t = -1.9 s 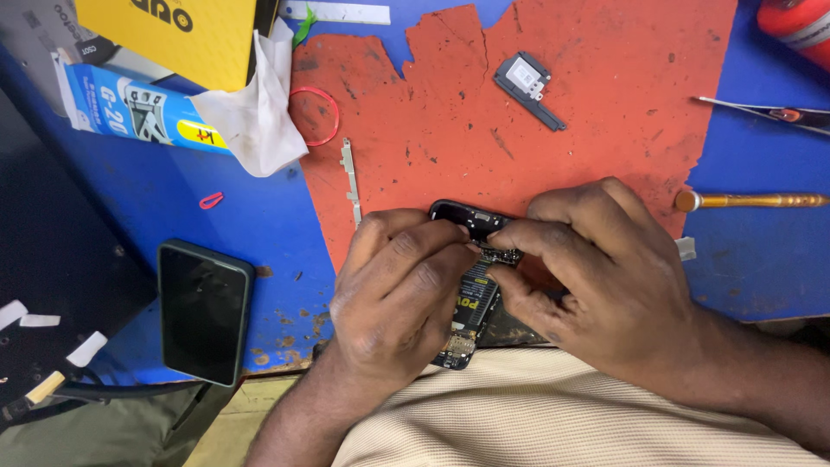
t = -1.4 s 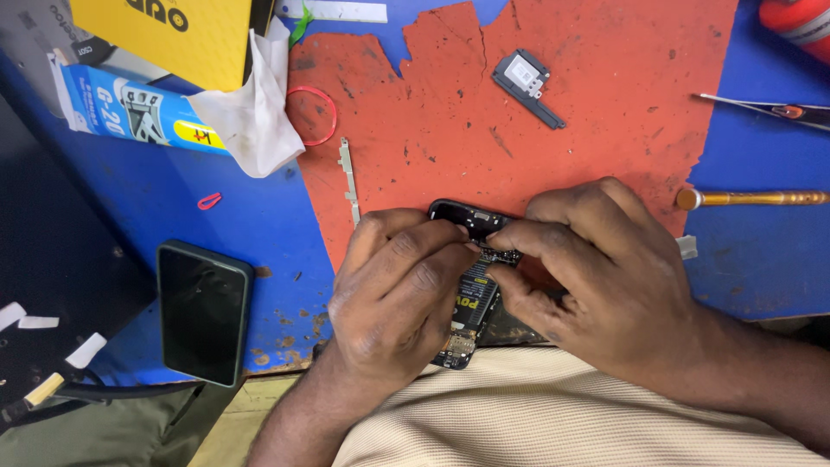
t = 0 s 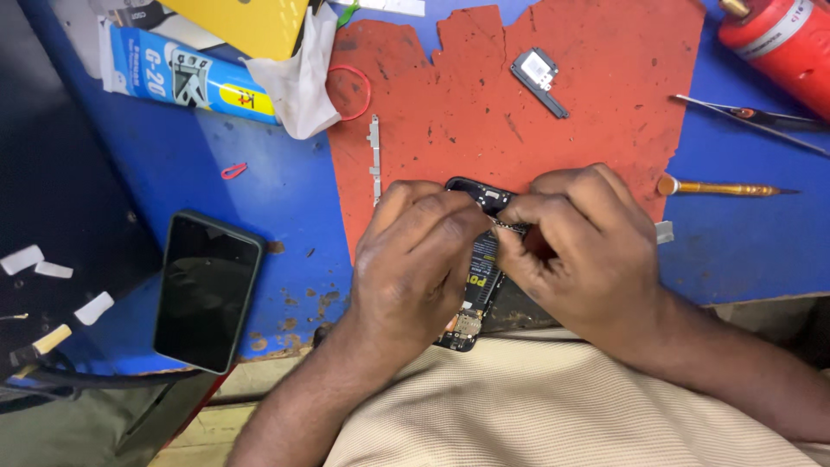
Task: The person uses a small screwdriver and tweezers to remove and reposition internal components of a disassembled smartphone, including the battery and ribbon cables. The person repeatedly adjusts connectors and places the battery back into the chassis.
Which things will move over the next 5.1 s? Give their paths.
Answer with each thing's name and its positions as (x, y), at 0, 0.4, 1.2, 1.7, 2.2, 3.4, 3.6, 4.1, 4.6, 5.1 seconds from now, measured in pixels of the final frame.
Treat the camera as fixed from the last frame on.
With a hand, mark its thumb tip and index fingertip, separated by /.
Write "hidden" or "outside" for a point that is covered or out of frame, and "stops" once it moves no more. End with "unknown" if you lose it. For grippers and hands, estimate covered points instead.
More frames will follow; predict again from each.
disassembled smartphone with exposed battery: (472, 266) (479, 261) (473, 270) (469, 268) (473, 263) (478, 261) (479, 262) (458, 277) (453, 279) (445, 266)
small black circuit board: (506, 226) (511, 223) (505, 229) (501, 232) (494, 232) (498, 226) (496, 225) (496, 239) (490, 234) (495, 218)
left hand: (469, 233)/(483, 217) (473, 236)/(487, 217) (470, 231)/(482, 220) (463, 238)/(476, 222) (453, 254)/(479, 228) (470, 262)/(492, 226) (466, 258)/(488, 224) (352, 247)/(367, 226) (320, 247)/(328, 253) (470, 330)/(413, 274)
right hand: (500, 228)/(519, 211) (504, 230)/(524, 201) (504, 220)/(509, 211) (503, 234)/(519, 217) (511, 248)/(528, 221) (515, 252)/(514, 231) (515, 247)/(516, 232) (511, 254)/(521, 224) (496, 226)/(488, 220) (498, 220)/(517, 212)

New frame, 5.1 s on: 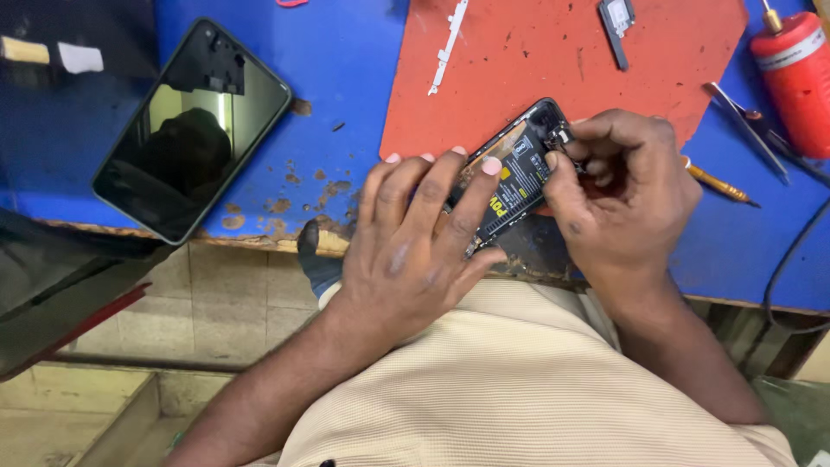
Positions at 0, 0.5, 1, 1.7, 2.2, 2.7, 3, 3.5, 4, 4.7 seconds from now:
disassembled smartphone with exposed battery: (499, 182) (516, 172) (524, 172) (513, 173) (506, 169) (522, 173) (517, 170) (522, 170) stops
small black circuit board: (565, 140) (588, 174) (597, 170) (586, 189) (590, 181) (594, 174) (594, 171) (594, 166) (590, 173) (590, 173)
left hand: (501, 257)/(492, 163) (480, 233)/(522, 124) (491, 234)/(535, 119) (480, 242)/(516, 107) (451, 238)/(460, 110) (465, 243)/(475, 124) stops
right hand: (556, 150)/(587, 139) (603, 190)/(612, 174) (605, 197)/(591, 175) (542, 211)/(524, 181) (556, 188)/(531, 156) (614, 215)/(603, 183) (528, 203)/(501, 164) (597, 203)/(589, 168) (686, 206)/(678, 183) (667, 192)/(671, 181)

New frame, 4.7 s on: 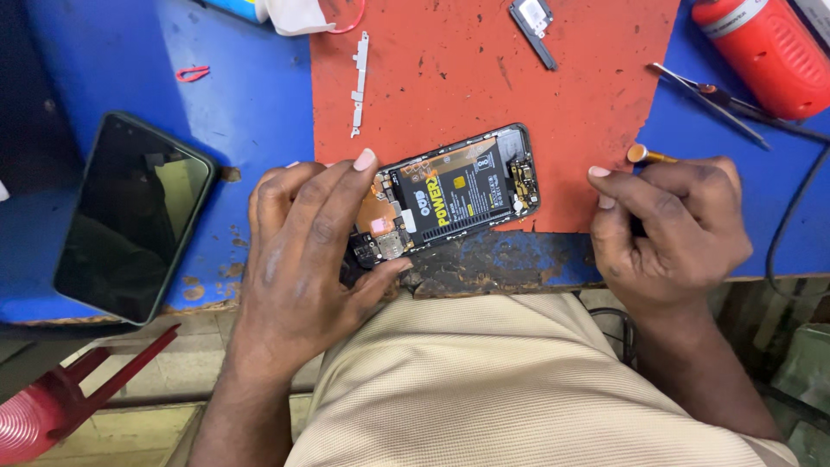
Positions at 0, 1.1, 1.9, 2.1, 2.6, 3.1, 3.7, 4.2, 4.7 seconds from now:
disassembled smartphone with exposed battery: (445, 195) (437, 184) (453, 184) (460, 184) stops
metal tweezers: (711, 106) (711, 106) (696, 85) (778, 76) (797, 153) (670, 187) (659, 183) (671, 181) (659, 182)
left hand: (408, 270)/(366, 161) (478, 258)/(508, 204) (522, 239)/(540, 192) (523, 236)/(532, 195) (519, 231)/(528, 192) (520, 229)/(529, 187) (521, 230)/(535, 188) stops
right hand: (611, 183)/(607, 175) (554, 202)/(549, 180) (735, 123)/(768, 77) (762, 123)/(805, 76) outside (646, 194)/(713, 174) (650, 185)/(701, 173) (662, 183)/(719, 163) (648, 185)/(703, 174)

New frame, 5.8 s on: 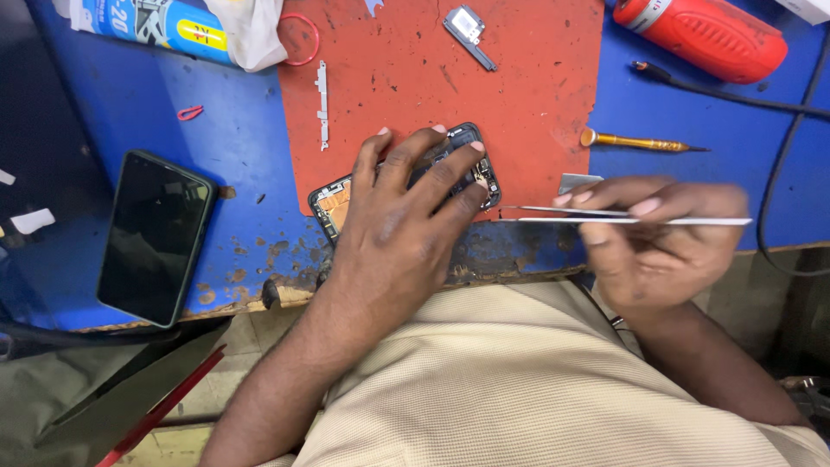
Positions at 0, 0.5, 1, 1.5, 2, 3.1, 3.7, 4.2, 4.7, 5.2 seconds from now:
disassembled smartphone with exposed battery: (405, 188) (402, 189) (401, 189) (400, 190) (398, 190) (442, 228) (432, 297) (432, 302) (434, 301) (435, 295)
small black circuit board: (481, 175) (483, 186) (480, 185) (480, 186) (477, 186) (489, 187) (438, 238) (436, 243) (435, 240) (448, 236)
metal tweezers: (625, 217) (539, 235) (514, 243) (503, 243) (505, 240) (595, 197) (520, 246) (468, 280) (493, 309) (549, 234)
left hand: (456, 216)/(480, 187) (447, 206)/(477, 166) (445, 203)/(475, 167) (451, 201)/(476, 164) (453, 199)/(473, 165) (487, 261)/(433, 152) (411, 238)/(429, 230) (414, 241)/(429, 231) (417, 242)/(426, 231) (428, 241)/(424, 234)
right hand: (594, 217)/(653, 200) (537, 222)/(520, 193) (523, 234)/(499, 196) (515, 223)/(501, 202) (505, 217)/(490, 199) (514, 201)/(499, 166) (476, 239)/(462, 221) (471, 253)/(458, 233) (472, 285)/(449, 233) (479, 219)/(466, 201)

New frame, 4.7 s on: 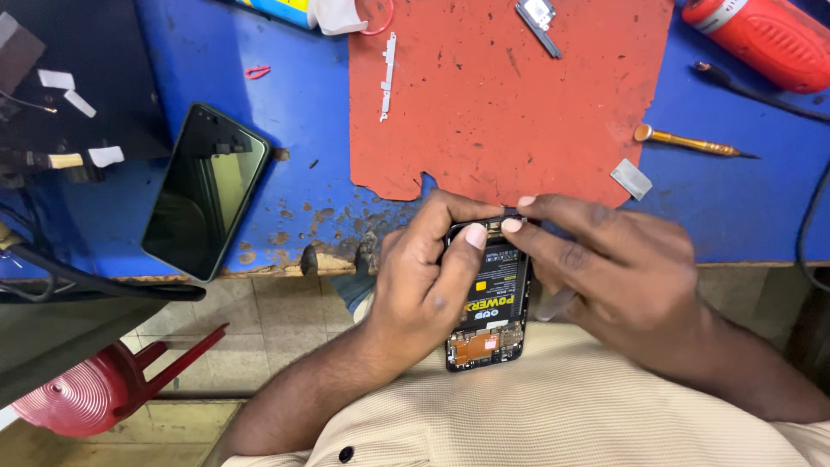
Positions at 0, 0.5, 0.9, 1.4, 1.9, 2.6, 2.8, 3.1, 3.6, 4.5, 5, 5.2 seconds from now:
metal tweezers: (555, 305) (622, 233) (618, 230) (583, 265) (589, 253) (539, 270) (553, 252) (552, 240) (534, 275) (547, 280) (581, 239) (605, 236)
left hand: (476, 230)/(486, 220) (485, 231)/(482, 223) (478, 232)/(483, 217) (477, 235)/(479, 213) (478, 237)/(480, 214) (476, 237)/(477, 215) (479, 241)/(480, 214) (481, 241)/(480, 212) (479, 243)/(481, 216) (483, 248)/(487, 219) (487, 252)/(492, 214) (477, 244)/(475, 204)
right hand: (529, 280)/(518, 223) (545, 212)/(534, 191) (541, 216)/(529, 198) (561, 246)/(525, 218) (536, 246)/(535, 223) (529, 243)/(506, 218) (522, 230)/(512, 215) (524, 230)/(514, 217) (525, 250)/(503, 223) (527, 236)/(507, 222) (534, 225)/(524, 221) (543, 226)/(527, 197)

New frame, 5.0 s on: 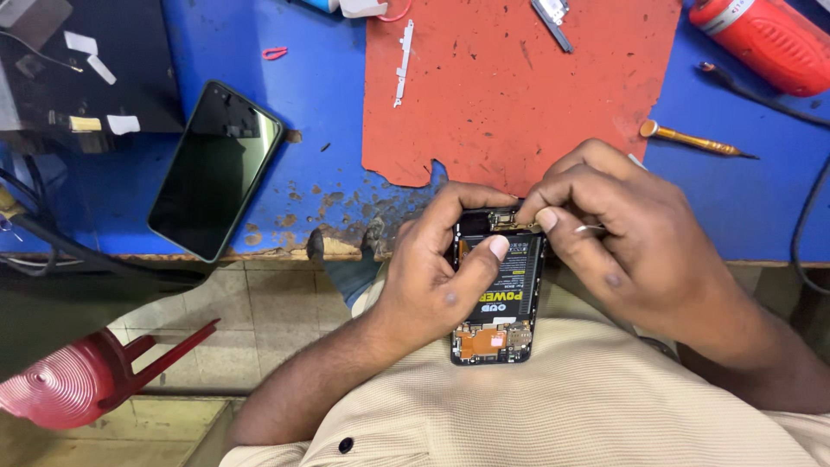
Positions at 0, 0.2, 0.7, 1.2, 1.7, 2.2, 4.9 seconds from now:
disassembled smartphone with exposed battery: (498, 284) (495, 276) (495, 275) (494, 276) (498, 275) (496, 271) (512, 107)
small black circuit board: (512, 221) (509, 211) (516, 238) (507, 245) (508, 243) (516, 234) outside
metal tweezers: (590, 230) (615, 226) (636, 262) (602, 292) (588, 303) (626, 308) (617, 124)
left hand: (497, 241)/(503, 204) (488, 233)/(486, 193) (482, 243)/(491, 228) (486, 247)/(487, 230) stops
right hand: (545, 215)/(534, 211) (554, 216)/(539, 187) (568, 245)/(546, 223) (542, 252)/(546, 224) (536, 260)/(535, 228) (539, 245)/(549, 220) (623, 108)/(634, 89)

